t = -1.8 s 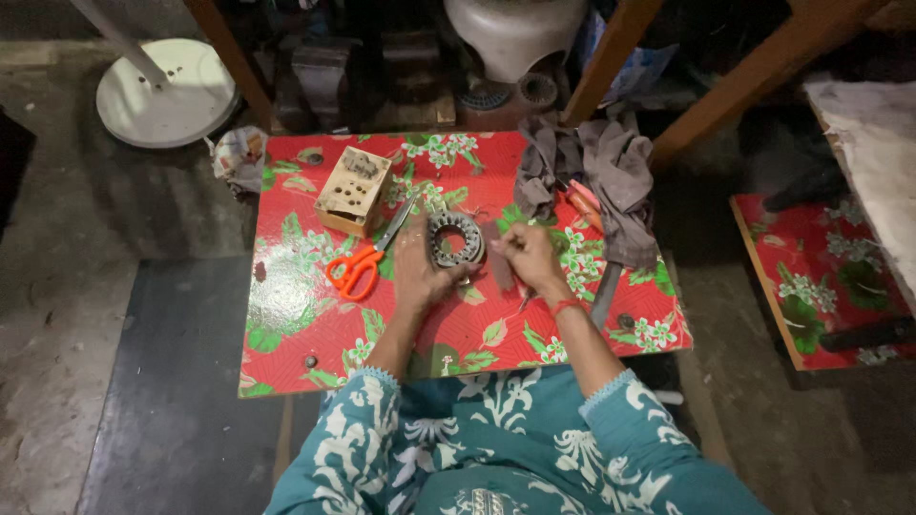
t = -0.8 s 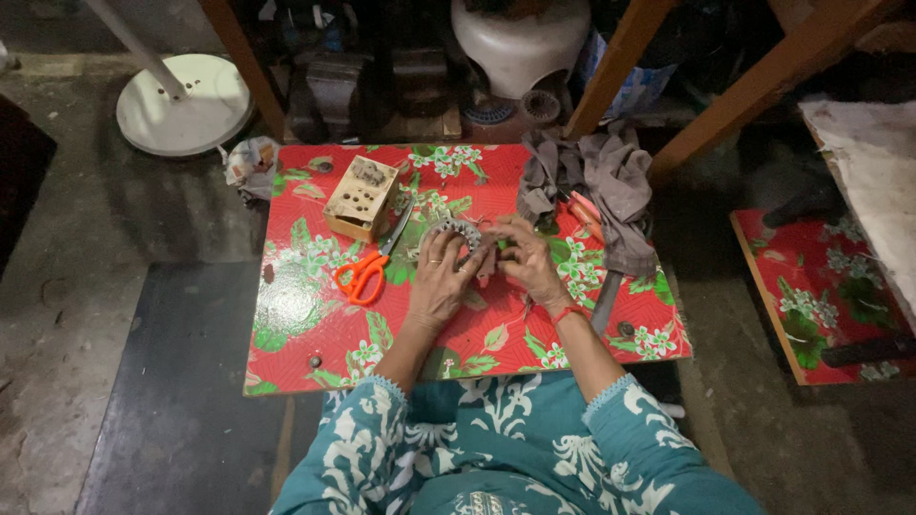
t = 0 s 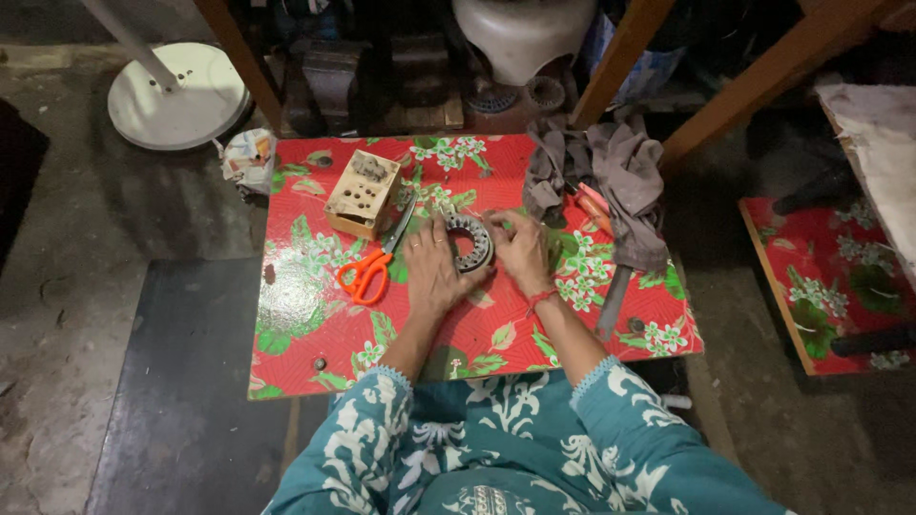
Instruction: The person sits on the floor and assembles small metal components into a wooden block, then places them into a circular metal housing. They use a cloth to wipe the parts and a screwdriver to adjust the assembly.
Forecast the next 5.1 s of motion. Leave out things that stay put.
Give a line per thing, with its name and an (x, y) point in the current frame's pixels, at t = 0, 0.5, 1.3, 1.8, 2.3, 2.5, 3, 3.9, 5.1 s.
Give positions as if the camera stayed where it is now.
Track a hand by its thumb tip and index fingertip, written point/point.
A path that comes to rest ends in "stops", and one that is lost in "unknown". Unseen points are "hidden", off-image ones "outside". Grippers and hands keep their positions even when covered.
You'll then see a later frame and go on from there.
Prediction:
brown sandpaper strip: (499, 229) (493, 228) (495, 228) (487, 217) (489, 216) (494, 227) (488, 217) (491, 221) (482, 213)
right hand: (495, 229)/(498, 221) (490, 231)/(502, 226) (489, 232)/(503, 241) (488, 225)/(503, 232) (485, 221)/(498, 227) (492, 233)/(503, 241) (485, 225)/(499, 236) (488, 229)/(499, 237) (481, 214)/(494, 221)

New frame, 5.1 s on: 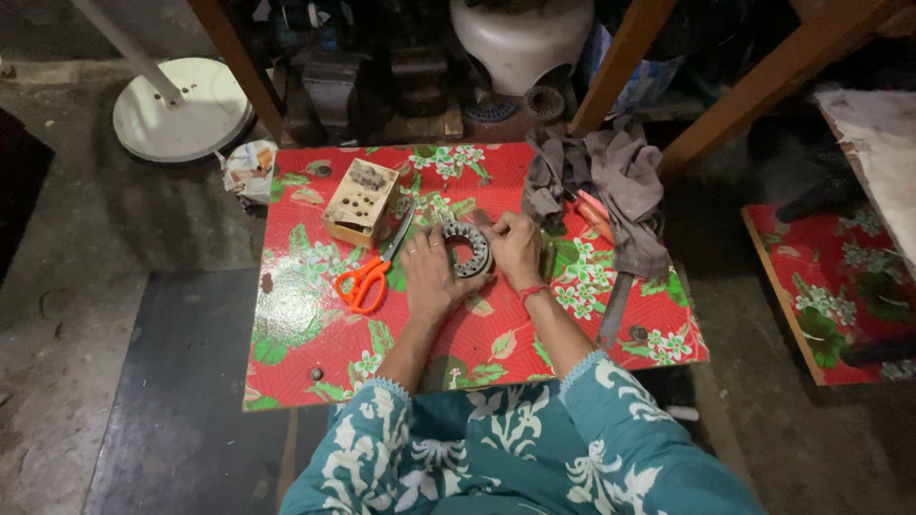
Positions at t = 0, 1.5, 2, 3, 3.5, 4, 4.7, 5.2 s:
brown sandpaper strip: (482, 223) (517, 250) (507, 239) (497, 239) (493, 236) (495, 237) (491, 234) (494, 229)
left hand: (490, 280)/(434, 224) (490, 280)/(426, 244) (486, 296)/(441, 223) (496, 286)/(453, 226) stops
right hand: (481, 225)/(495, 231) (519, 239)/(532, 228) (504, 229)/(508, 221) (492, 232)/(506, 236) (492, 232)/(503, 232) (491, 233)/(503, 233) (487, 231)/(501, 232) (495, 231)/(505, 232)

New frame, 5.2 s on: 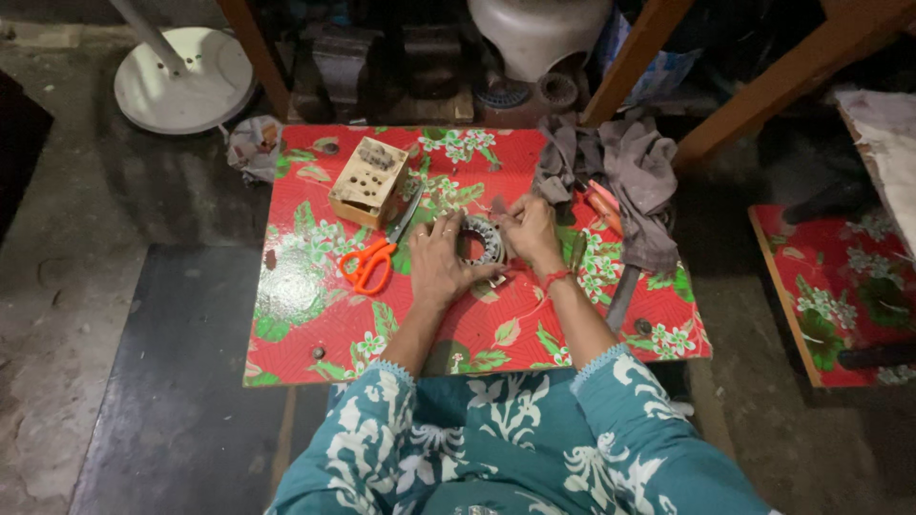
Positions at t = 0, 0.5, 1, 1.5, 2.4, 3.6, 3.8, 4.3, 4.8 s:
brown sandpaper strip: (499, 217) (504, 248) (504, 240) (504, 250) (503, 264) (503, 245) (502, 260) (507, 250) (514, 265)
left hand: (501, 275)/(457, 214) (498, 285)/(457, 210) (489, 291)/(459, 206) (491, 292)/(455, 209) (485, 290)/(454, 208) (484, 286)/(450, 207) (485, 286)/(451, 207) (489, 291)/(453, 209) (482, 291)/(455, 196)
right hand: (500, 220)/(510, 221) (502, 240)/(515, 240) (501, 239)/(515, 240) (504, 239)/(517, 243) (502, 246)/(517, 248) (500, 233)/(516, 235) (501, 248)/(516, 250) (500, 240)/(517, 240) (512, 249)/(521, 252)

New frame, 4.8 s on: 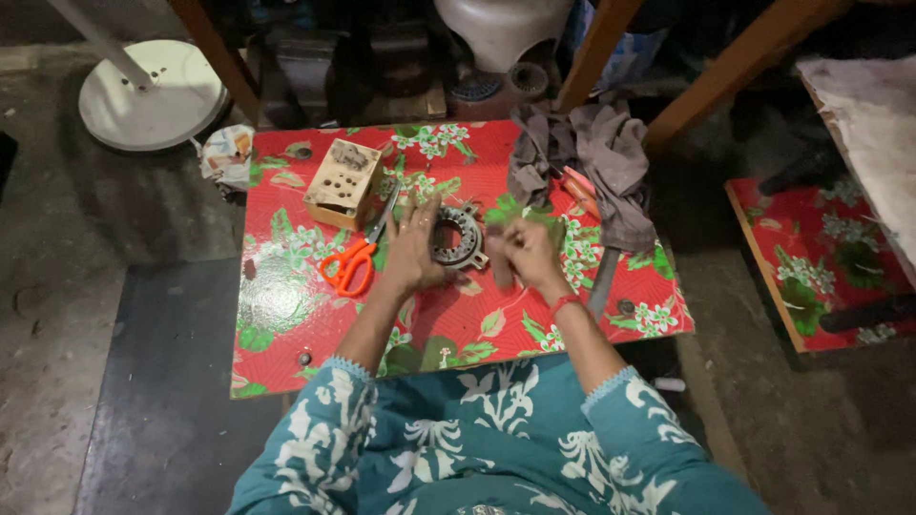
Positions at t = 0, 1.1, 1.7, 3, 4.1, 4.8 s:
brown sandpaper strip: (498, 256) (487, 230) (483, 225) (485, 238) (480, 221) (481, 224)
left hand: (467, 283)/(435, 191) (472, 287)/(415, 205) stops
right hand: (495, 241)/(504, 243) (487, 213)/(497, 216) (478, 219)/(480, 209) (485, 255)/(484, 219) (496, 246)/(480, 221) (499, 242)/(480, 219)

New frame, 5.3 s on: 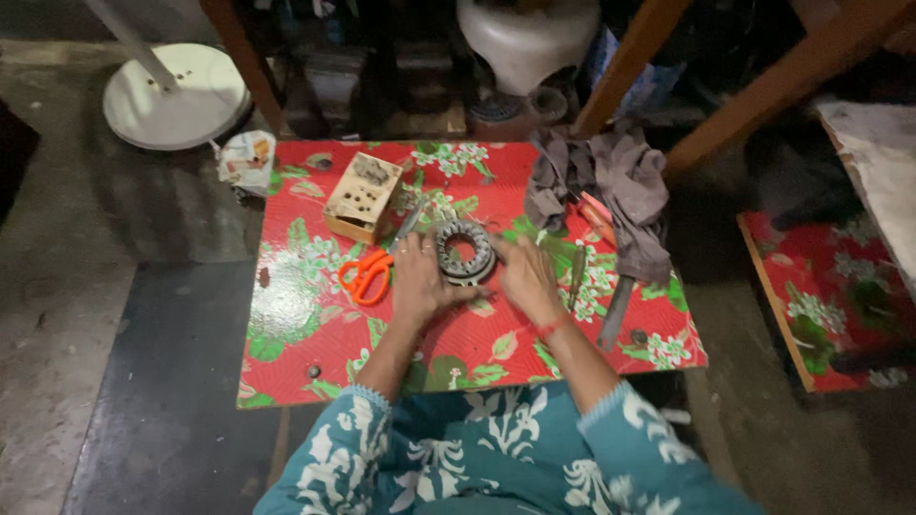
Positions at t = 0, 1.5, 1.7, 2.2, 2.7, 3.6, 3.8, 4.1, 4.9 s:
brown sandpaper strip: (495, 240) (499, 234) (522, 227) (493, 234) (492, 232) (508, 253) (501, 263) (497, 272) (495, 250)
left hand: (487, 298)/(433, 228) (501, 300)/(427, 250) (491, 300)/(430, 233) (485, 299)/(448, 225) stops
right hand: (504, 268)/(491, 239) (508, 234)/(499, 222) (528, 228)/(516, 220) (501, 248)/(490, 232) (498, 245)/(490, 239) (510, 254)/(501, 244) (502, 265)/(498, 251) (497, 275)/(495, 256) (496, 261)/(494, 245)

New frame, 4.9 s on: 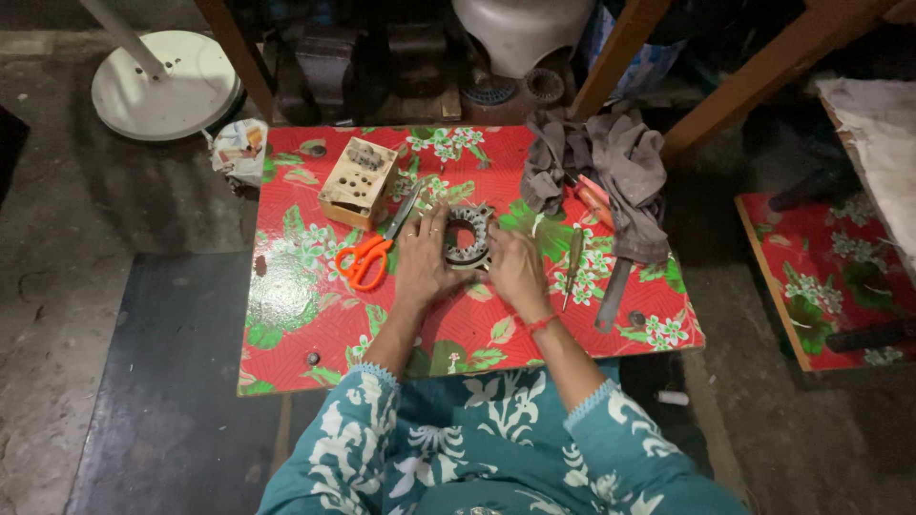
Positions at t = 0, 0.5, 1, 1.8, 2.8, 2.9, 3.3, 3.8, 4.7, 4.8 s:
left hand: (483, 279)/(443, 203) (415, 188)/(411, 182) (440, 210)/(434, 193) (432, 225)/(430, 203) stops
right hand: (495, 243)/(493, 228) (518, 237)/(520, 220) (513, 235)/(511, 224) (496, 222)/(496, 213) (495, 221)/(496, 222) (495, 225)/(496, 219) (483, 241)/(494, 218) (482, 253)/(492, 217) (462, 263)/(495, 211) (461, 263)/(497, 211)

